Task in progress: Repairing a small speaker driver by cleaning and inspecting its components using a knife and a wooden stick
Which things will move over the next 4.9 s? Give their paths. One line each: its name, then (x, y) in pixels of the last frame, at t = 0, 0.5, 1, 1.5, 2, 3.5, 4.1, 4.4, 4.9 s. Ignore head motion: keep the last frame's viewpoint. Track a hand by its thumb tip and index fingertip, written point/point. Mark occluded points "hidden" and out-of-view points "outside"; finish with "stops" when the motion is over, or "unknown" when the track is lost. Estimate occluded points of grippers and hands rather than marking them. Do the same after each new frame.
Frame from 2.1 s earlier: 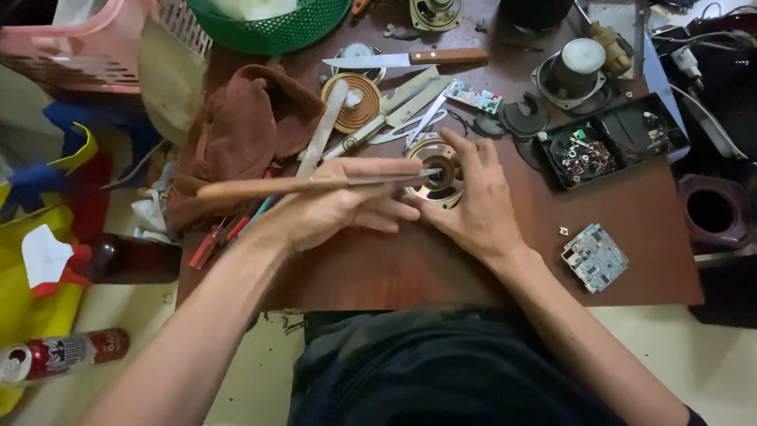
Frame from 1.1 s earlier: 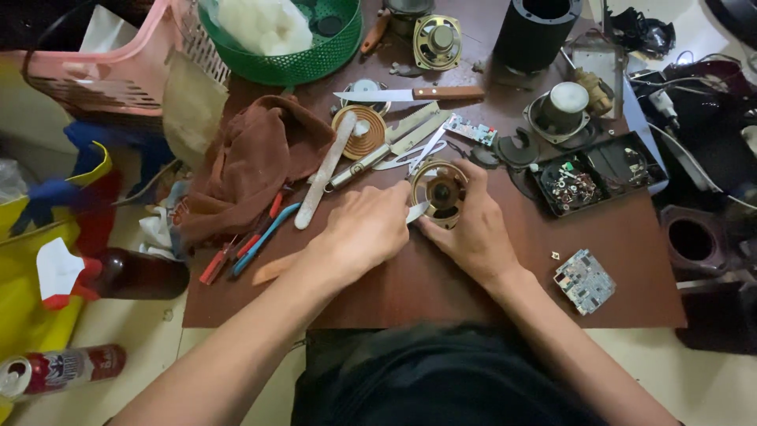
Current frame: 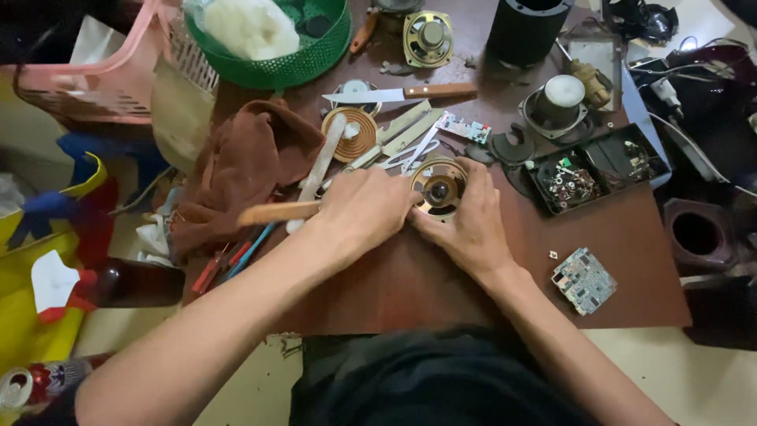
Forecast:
knife with light wooden handle: (324, 209) (326, 194) (414, 229) (318, 211) (391, 233) (370, 251) (361, 255) (357, 259) (354, 248)
left hand: (413, 192)/(392, 204) (399, 193)/(401, 192) (444, 210)/(445, 221) (406, 192)/(394, 209) (449, 202)/(457, 210) (419, 192)/(418, 188) (414, 201)/(408, 204) (421, 204)/(419, 223) (415, 209)/(415, 226)
right hand: (408, 216)/(453, 159) (414, 220)/(454, 159) (415, 217)/(462, 159) (406, 225)/(446, 161) (424, 217)/(456, 162) (412, 219)/(448, 163) stops

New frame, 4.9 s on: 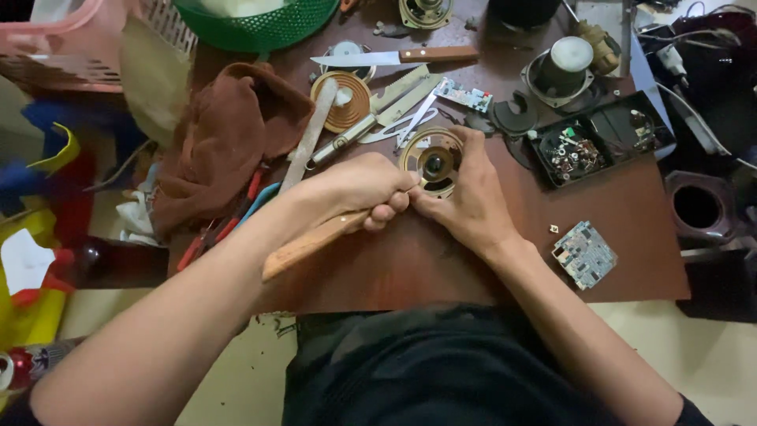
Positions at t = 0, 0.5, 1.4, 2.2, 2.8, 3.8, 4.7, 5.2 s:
knife with light wooden handle: (349, 222) (351, 209) (340, 191) (324, 181) (311, 172) (314, 168) (309, 128) (311, 152)
small brass-coloured speaker frame: (432, 162) (433, 159) (434, 155) (439, 156) (427, 149) (415, 143) stops
small brown voice coil with dark cap: (433, 163) (434, 160) (434, 158) (439, 158) (428, 151) (415, 145) stops
left hand: (413, 180)/(413, 199) (414, 170)/(409, 196) (418, 160)/(410, 193) (407, 160)/(393, 163) (392, 150)/(384, 160) (374, 140)/(379, 152) (391, 129)/(385, 142) (376, 135)/(379, 145)
right hand: (411, 190)/(448, 128) (410, 184)/(443, 123) (405, 186)/(439, 123) (408, 187)/(439, 117) (402, 176)/(449, 108) (402, 160)/(433, 114) (394, 169)/(434, 112) (392, 165)/(439, 111)

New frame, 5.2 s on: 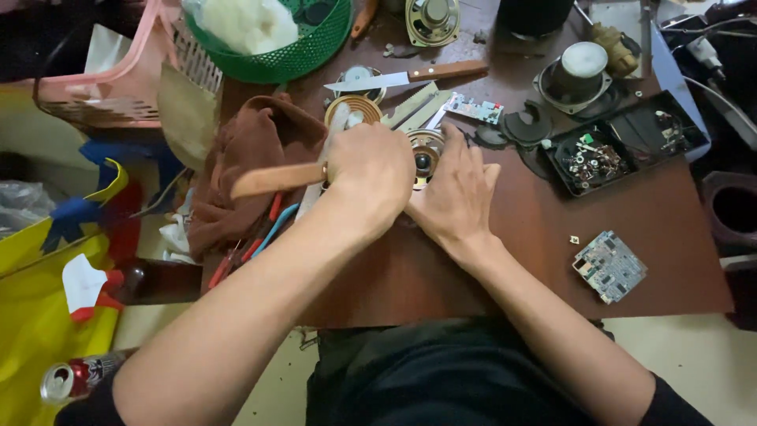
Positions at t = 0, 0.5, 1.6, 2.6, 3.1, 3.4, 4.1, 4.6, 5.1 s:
knife with light wooden handle: (324, 173) (329, 180) (324, 140) (335, 173) (332, 172) (340, 176) (336, 167) (329, 141) (326, 165)
left hand: (385, 153)/(389, 162) (391, 153)/(391, 164) (405, 143)/(399, 155) (404, 146)/(409, 156) (402, 148)/(401, 164) (407, 150)/(407, 161) (405, 154)/(406, 162) (407, 143)/(409, 155) (396, 155)/(395, 165)
right hand: (400, 182)/(444, 127) (409, 176)/(442, 129) (403, 184)/(440, 124) (418, 177)/(438, 123) (407, 181)/(445, 123) (406, 178)/(444, 124) (419, 175)/(441, 122) (403, 186)/(443, 121) (395, 189)/(432, 126)

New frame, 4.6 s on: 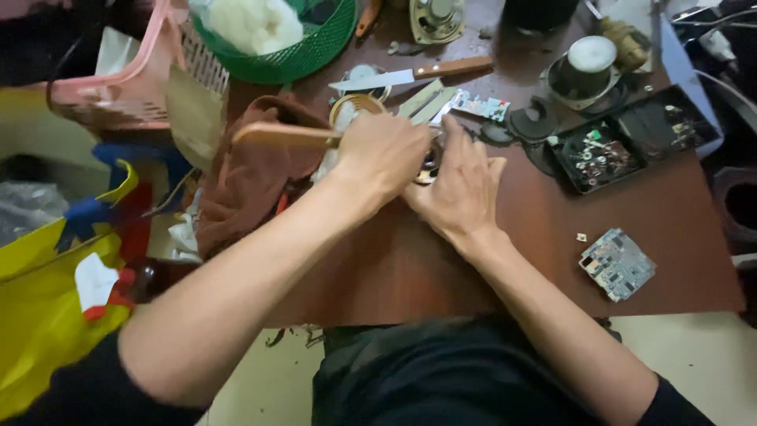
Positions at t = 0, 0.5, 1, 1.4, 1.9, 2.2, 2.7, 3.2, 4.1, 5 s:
knife with light wooden handle: (331, 138) (329, 163) (302, 132) (306, 171) (300, 121) (306, 124) (305, 108) (306, 127) (304, 145) (363, 121)
small brass-coloured speaker frame: (426, 155) (426, 159) (419, 159) (423, 157) (421, 167) (421, 169) (419, 168) (418, 167) (422, 169) (420, 175)
small brown voice coil with dark cap: hidden (427, 161) (422, 160) (425, 158) (421, 168) (422, 171) (422, 170) (420, 168) (423, 171) (422, 177)
left hand: (410, 139)/(411, 152) (398, 152)/(398, 162) (386, 152)/(381, 155) (383, 162)/(381, 154) (380, 142)/(380, 141) (380, 144)/(385, 149) (406, 150)/(383, 152) (395, 155)/(380, 153) (389, 164)/(393, 157) (444, 169)/(433, 159)
right hand: (406, 183)/(445, 117) (398, 186)/(435, 122) (392, 189)/(432, 121) (396, 181)/(446, 116) (394, 197)/(436, 126) (396, 195)/(436, 127) (398, 196)/(434, 134) (395, 196)/(431, 131) (399, 203)/(430, 130) (399, 210)/(424, 134)

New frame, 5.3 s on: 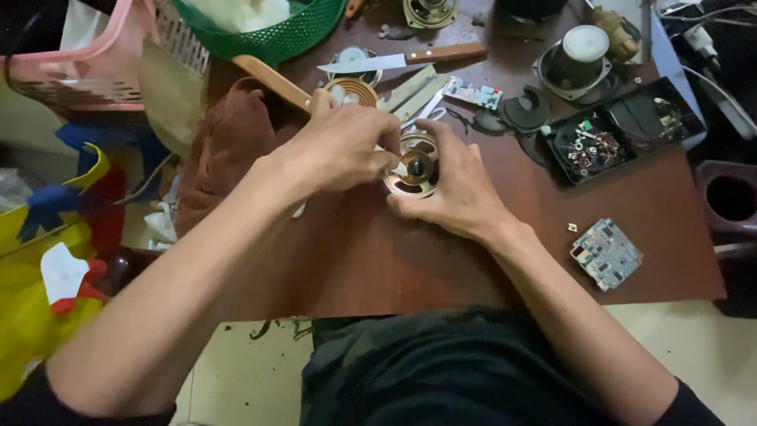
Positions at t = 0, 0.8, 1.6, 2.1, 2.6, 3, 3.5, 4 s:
knife with light wooden handle: (311, 105) (297, 142) (317, 196) (322, 201) (327, 197) (328, 185) (333, 203) (344, 231)
small brown voice coil with dark cap: (416, 168) (419, 160) (419, 170) (433, 171) (441, 155) (447, 143) (444, 148) (440, 154)
left hand: (389, 160)/(391, 160) (387, 155)/(385, 150) (388, 154)/(386, 167) (391, 150)/(389, 159) (399, 151)/(396, 156) (406, 142)/(407, 149) (402, 153)/(395, 142) (406, 177)/(399, 163)
right hand: (389, 209)/(416, 126) (394, 187)/(435, 112) (410, 180)/(408, 164) (414, 179)/(415, 171) (434, 154)/(433, 160) (453, 143)/(447, 150) (422, 160)/(446, 156) (432, 168)/(447, 147)

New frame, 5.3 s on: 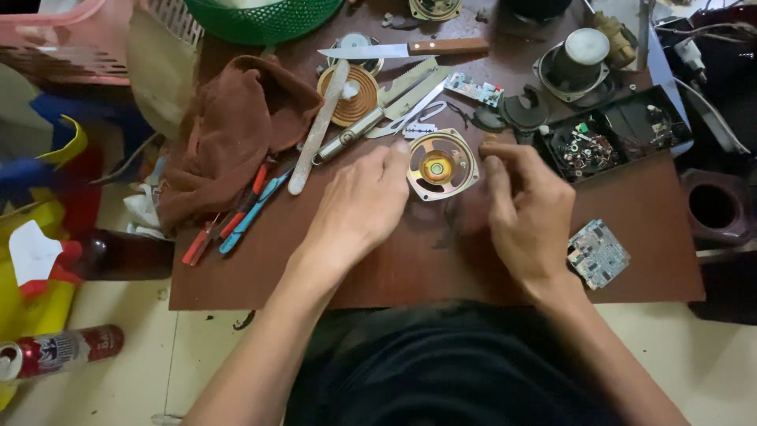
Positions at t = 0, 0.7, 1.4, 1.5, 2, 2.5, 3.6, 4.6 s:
knife with light wooden handle: hidden (399, 259) (350, 237) (368, 243) (366, 226) (350, 207) (368, 184) (358, 129)
left hand: (409, 143)/(406, 172) (409, 206)/(435, 230) (420, 187)/(417, 162) (422, 192)/(422, 166) (411, 181)/(417, 165) (417, 182)/(408, 169) (392, 170)/(402, 165) (403, 147)/(411, 147)
right hand: (488, 161)/(481, 147) (481, 163)/(476, 182) (469, 161)/(483, 149) (452, 175)/(487, 122) (412, 195)/(457, 127) stops

